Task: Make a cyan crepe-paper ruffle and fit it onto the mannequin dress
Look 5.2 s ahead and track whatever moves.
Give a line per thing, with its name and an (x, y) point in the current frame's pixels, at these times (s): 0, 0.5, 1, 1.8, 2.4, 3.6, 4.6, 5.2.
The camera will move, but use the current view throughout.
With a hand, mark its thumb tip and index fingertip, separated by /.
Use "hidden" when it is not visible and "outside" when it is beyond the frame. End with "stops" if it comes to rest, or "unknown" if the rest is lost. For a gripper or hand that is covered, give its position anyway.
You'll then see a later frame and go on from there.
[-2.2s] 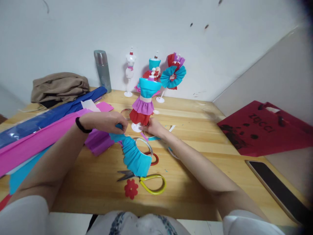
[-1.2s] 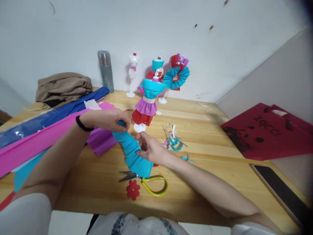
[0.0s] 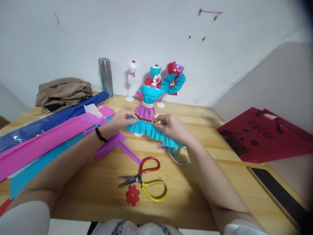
cyan pleated crepe-paper ruffle: (153, 132) (154, 134) (154, 136) (152, 139) (153, 141) (163, 159) (161, 155) (161, 149)
left hand: (140, 123)/(138, 122) (141, 122)/(138, 120) (138, 124)/(139, 125) (137, 118)/(134, 125) (140, 123)/(140, 123) (140, 117)/(139, 118) (147, 118)/(141, 118) (145, 115)/(144, 118)
right hand: (155, 125)/(152, 125) (154, 128)/(148, 123) (156, 131)/(148, 128) (153, 133)/(145, 121) (155, 137)/(145, 126) (161, 149)/(153, 149) (160, 145)/(149, 144) (156, 140)/(145, 128)

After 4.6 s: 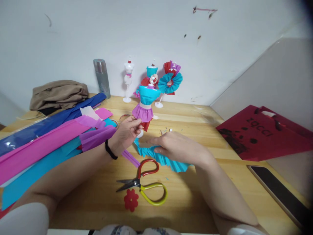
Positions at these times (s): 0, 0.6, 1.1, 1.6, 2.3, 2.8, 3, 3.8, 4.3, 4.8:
cyan pleated crepe-paper ruffle: (159, 157) (159, 151) (159, 151) (162, 150) (155, 146) (153, 138) (151, 136) (151, 135) (151, 136) (150, 138)
left hand: (144, 120)/(137, 120) (142, 117)/(140, 120) (136, 117)/(138, 118) (140, 128)/(145, 126) (130, 137)/(132, 140) (131, 126)/(133, 127) (134, 124)/(135, 122) (133, 124)/(136, 114) (137, 127)/(139, 122) (136, 127)/(142, 122)
right hand: (158, 148)/(147, 146) (154, 142)/(143, 130) (154, 139)/(148, 124) (156, 140)/(148, 122) (156, 139)/(147, 120) (156, 131)/(148, 126) (155, 130)/(148, 129) (155, 129)/(149, 128) (153, 130)/(147, 127) (153, 131)/(147, 131)

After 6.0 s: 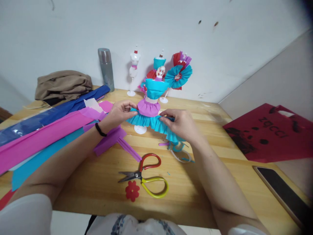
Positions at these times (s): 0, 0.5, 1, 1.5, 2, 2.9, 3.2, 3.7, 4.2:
cyan pleated crepe-paper ruffle: (154, 123) (154, 123) (154, 122) (154, 121) (155, 122) (146, 151) (146, 152) (145, 152) (146, 155)
left hand: (139, 115)/(136, 110) (138, 111)/(134, 110) (140, 111)/(134, 109) (140, 111)/(134, 109) (141, 112)/(134, 110) (129, 138)/(127, 137) (127, 134)/(125, 137) (125, 130)/(122, 133) (126, 126)/(120, 128)
right hand: (160, 118)/(158, 116) (160, 117)/(157, 115) (161, 116)/(159, 116) (162, 115)/(160, 115) (161, 115)/(159, 116) (153, 147)/(147, 147) (153, 154)/(147, 151) (156, 153)/(155, 150) (151, 143)/(153, 147)

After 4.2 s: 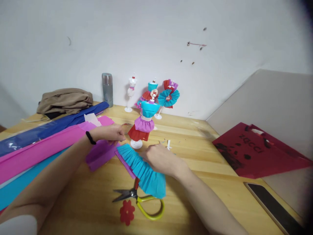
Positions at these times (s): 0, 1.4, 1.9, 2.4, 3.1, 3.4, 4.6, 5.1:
narrow folded purple paper strip: (126, 164) (117, 161) (94, 173) stops
left hand: (124, 140)/(118, 142) (119, 138)/(118, 140) (120, 119)/(113, 125) (124, 119)/(119, 126) (140, 130)/(140, 126) (137, 127)/(139, 126) (136, 131)/(141, 130) (137, 130)/(141, 130)
right hand: (147, 157)/(148, 162) (123, 180)/(122, 180) (147, 123)/(139, 120) (152, 95)/(152, 101) (148, 95)/(153, 102) (146, 94)/(151, 101) (151, 135)/(145, 134) (150, 136)/(146, 134)

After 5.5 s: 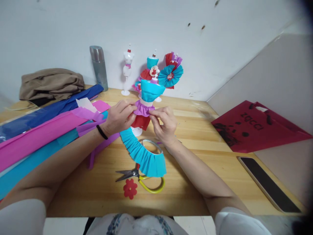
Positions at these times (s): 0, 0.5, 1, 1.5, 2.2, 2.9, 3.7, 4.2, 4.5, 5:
left hand: (133, 112)/(138, 110) (132, 111)/(138, 110) (129, 109)/(133, 110) (129, 108)/(136, 108) (130, 108)/(136, 110) (131, 112)/(136, 111) (135, 113)/(136, 114) (133, 111)/(137, 109) (123, 100)/(122, 104) (126, 129)/(119, 129)
right hand: (151, 115)/(147, 114) (157, 115)/(152, 114) (157, 116)/(154, 113) (157, 114)/(153, 112) (158, 114)/(152, 114) (153, 117)/(151, 112) (154, 115)/(152, 116) (154, 114)/(153, 115) (155, 115)/(159, 121) (145, 156)/(153, 153)

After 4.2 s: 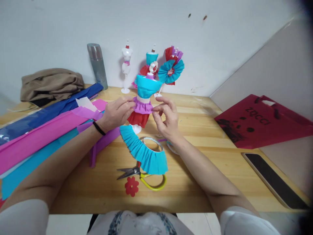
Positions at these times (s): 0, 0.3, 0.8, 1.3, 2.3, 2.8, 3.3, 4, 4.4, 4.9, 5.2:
cyan pleated crepe-paper ruffle: (142, 155) (142, 155) (142, 153) (148, 141) (141, 124) (142, 121) stops
left hand: (132, 109)/(136, 107) (122, 98)/(122, 102) (127, 128)/(120, 128) (122, 130)/(121, 130) (121, 117)/(121, 113) (124, 116)/(122, 109) (124, 114)/(123, 109) (130, 109)/(127, 108) stops
right hand: (154, 112)/(152, 112) (155, 112)/(160, 119) (146, 154)/(154, 151) (156, 144)/(167, 144) (155, 123)/(168, 126) (158, 119)/(167, 122) (156, 119)/(167, 122) (157, 118)/(165, 122) (157, 119)/(166, 123) (157, 118)/(166, 121) (158, 117)/(164, 120)

